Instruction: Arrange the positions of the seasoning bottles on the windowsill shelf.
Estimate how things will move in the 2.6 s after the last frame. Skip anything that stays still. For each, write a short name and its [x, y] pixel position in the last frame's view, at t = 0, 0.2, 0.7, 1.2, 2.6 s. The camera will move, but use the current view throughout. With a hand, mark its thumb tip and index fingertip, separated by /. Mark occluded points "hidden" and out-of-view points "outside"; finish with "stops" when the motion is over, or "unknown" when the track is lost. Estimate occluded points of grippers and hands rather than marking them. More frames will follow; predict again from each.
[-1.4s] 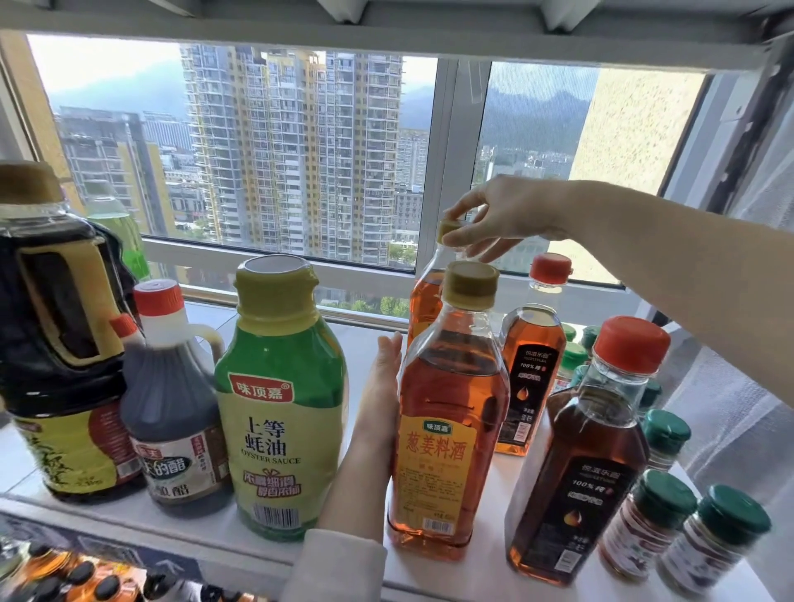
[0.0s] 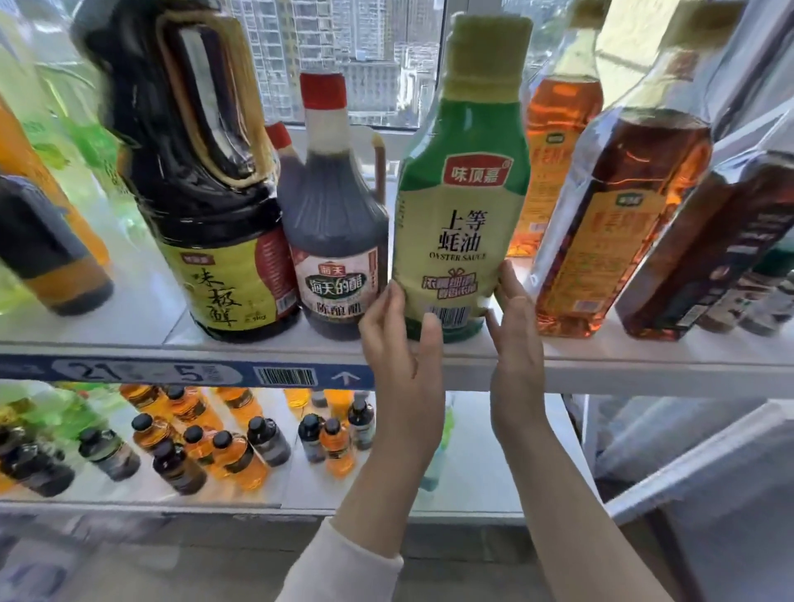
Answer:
green oyster sauce bottle: [462, 192] [478, 193] [491, 199] stops
dark vinegar bottle with red cap and handle: [335, 223] [335, 223] [335, 223] [327, 218] [300, 219]
left hand: [426, 316]/[400, 276] [433, 303]/[416, 269] [424, 313]/[409, 274] [273, 309]/[288, 266] [61, 280]/[101, 244]
right hand: [510, 291]/[500, 255] [548, 291]/[517, 251] [554, 314]/[526, 274] [377, 304]/[392, 263] [235, 301]/[279, 262]

